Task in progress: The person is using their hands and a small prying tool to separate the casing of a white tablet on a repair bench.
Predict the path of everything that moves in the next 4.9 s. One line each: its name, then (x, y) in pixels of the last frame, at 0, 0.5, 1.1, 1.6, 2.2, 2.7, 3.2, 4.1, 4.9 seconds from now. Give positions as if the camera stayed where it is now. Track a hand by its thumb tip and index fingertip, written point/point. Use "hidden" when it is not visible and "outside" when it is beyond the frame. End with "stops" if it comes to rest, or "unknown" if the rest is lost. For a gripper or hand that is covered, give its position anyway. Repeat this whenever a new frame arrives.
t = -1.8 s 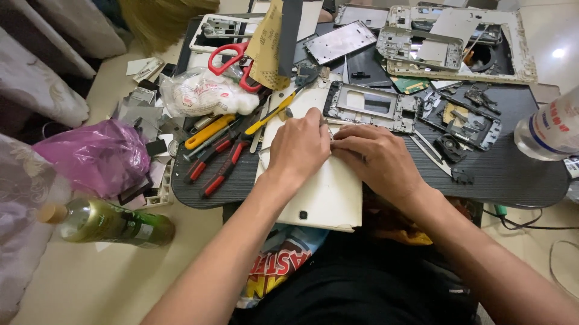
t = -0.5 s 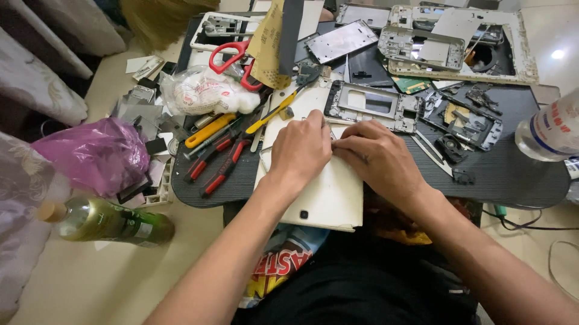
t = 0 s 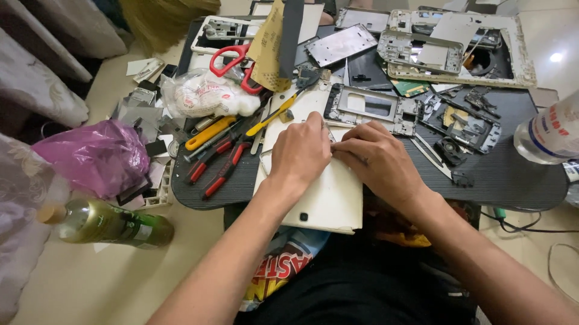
small metal prying tool: (324, 125) (322, 126) (321, 125) (320, 127) (321, 128) (322, 124) (344, 131) (319, 129) (324, 130)
left hand: (321, 131)/(319, 133) (320, 132)/(317, 133) (317, 131)/(316, 134) (320, 131)/(317, 133) (321, 133)/(318, 136) (326, 127)/(327, 132) (342, 139)/(344, 147) (318, 135)/(314, 141) (319, 135)/(319, 140)
right hand: (338, 152)/(335, 149) (338, 152)/(334, 148) (339, 151)/(335, 148) (339, 153)/(335, 149) (339, 154)/(334, 149) (346, 142)/(344, 132) (355, 133)/(353, 136) (334, 155)/(342, 143) (341, 155)/(343, 145)

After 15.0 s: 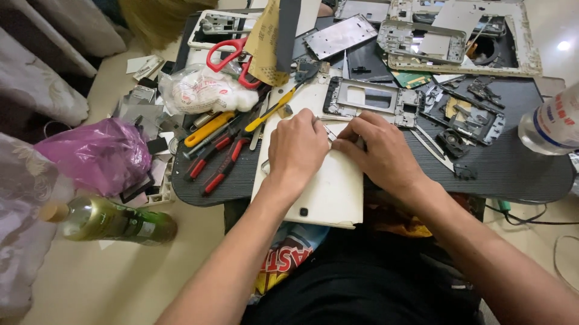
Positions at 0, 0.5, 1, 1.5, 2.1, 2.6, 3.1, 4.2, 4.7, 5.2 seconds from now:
small silver-white phone frame: (330, 136) (331, 137) (333, 137) (334, 137) (334, 137) (331, 138) (328, 141) (325, 149) (332, 145) (338, 144)
small metal prying tool: (315, 121) (315, 122) (319, 125) (319, 126) (321, 128) (315, 125) (308, 126) (308, 130) (318, 132) (322, 132)
left hand: (316, 124)/(314, 131) (318, 124)/(316, 132) (321, 129)/(319, 137) (324, 131)/(323, 140) (322, 130)/(321, 139) (318, 128)/(317, 137) (322, 122)/(323, 133) (320, 138)/(322, 149) (323, 137)/(323, 147) (325, 135)/(322, 146)

